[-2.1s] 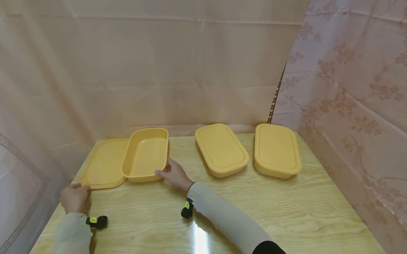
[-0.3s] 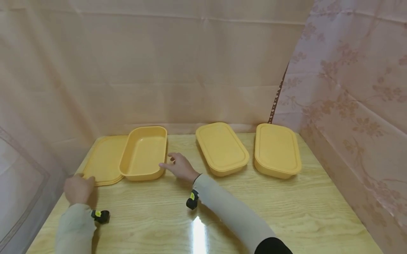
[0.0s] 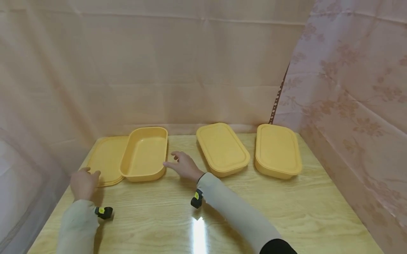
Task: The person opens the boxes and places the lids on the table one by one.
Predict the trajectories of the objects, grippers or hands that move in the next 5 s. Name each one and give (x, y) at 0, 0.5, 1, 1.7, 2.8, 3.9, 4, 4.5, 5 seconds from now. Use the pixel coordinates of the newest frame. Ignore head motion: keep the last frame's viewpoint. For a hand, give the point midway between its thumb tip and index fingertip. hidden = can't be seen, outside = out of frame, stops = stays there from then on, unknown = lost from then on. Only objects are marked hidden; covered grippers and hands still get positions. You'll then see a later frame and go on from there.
left hand: (93, 171) (105, 160) (117, 153) (132, 147) (151, 146) (173, 146) (176, 146) (190, 148) (198, 149)
right hand: (168, 158) (169, 152) (171, 150) (179, 146) (190, 143) (205, 143) (206, 143) (212, 144) (218, 144)

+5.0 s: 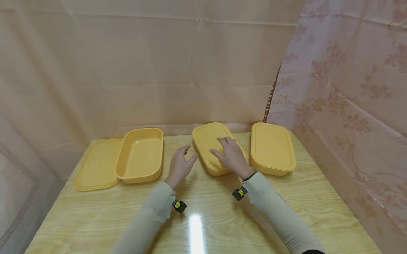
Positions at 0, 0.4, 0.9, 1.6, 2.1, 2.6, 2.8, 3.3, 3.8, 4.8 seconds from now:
left hand: (194, 150) (197, 152) (204, 155) (207, 159) stops
right hand: (214, 144) (218, 146) (224, 147) (233, 145) (236, 148) (236, 149) (237, 149) (239, 153) (243, 154) (246, 155)

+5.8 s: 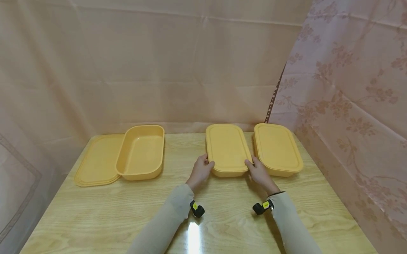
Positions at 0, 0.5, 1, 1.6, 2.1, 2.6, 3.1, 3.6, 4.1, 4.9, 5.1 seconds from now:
left hand: (213, 157) (212, 157) (212, 157) (211, 157) (212, 155) (219, 155) (234, 159) (240, 169) (239, 171) stops

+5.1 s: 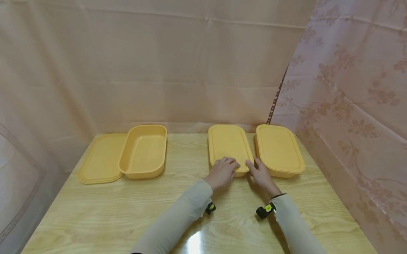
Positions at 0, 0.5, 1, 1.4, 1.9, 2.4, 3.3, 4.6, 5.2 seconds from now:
yellow plastic lid: (230, 148) (231, 148) (231, 148) (231, 147) (231, 148) (230, 148) (230, 147) (231, 140) (230, 139)
left hand: (238, 170) (238, 169) (237, 169) (239, 170) (239, 173) (239, 173) (240, 171) (238, 161) (238, 162)
right hand: (249, 158) (245, 163) (244, 165) (243, 166) (243, 168) (244, 168) (243, 168) (246, 167) (247, 165)

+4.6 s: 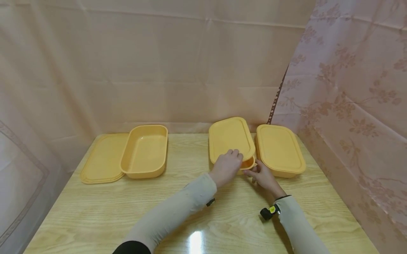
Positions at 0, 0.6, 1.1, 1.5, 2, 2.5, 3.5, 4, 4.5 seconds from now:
yellow plastic lid: (231, 140) (230, 139) (229, 138) (228, 136) (226, 135) (222, 134) (217, 133) (213, 133) (211, 132)
left hand: (239, 161) (239, 162) (237, 160) (235, 159) (231, 158) (227, 158) (221, 157) (218, 157) (214, 156)

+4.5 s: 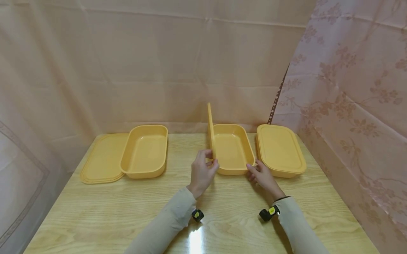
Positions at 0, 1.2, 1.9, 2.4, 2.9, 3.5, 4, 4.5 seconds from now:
yellow plastic lid: (211, 132) (206, 135) (206, 139) (207, 140) (206, 143) (204, 144) (201, 144) (198, 146)
left hand: (214, 157) (211, 158) (211, 161) (211, 162) (209, 164) (207, 166) (203, 166) (199, 167)

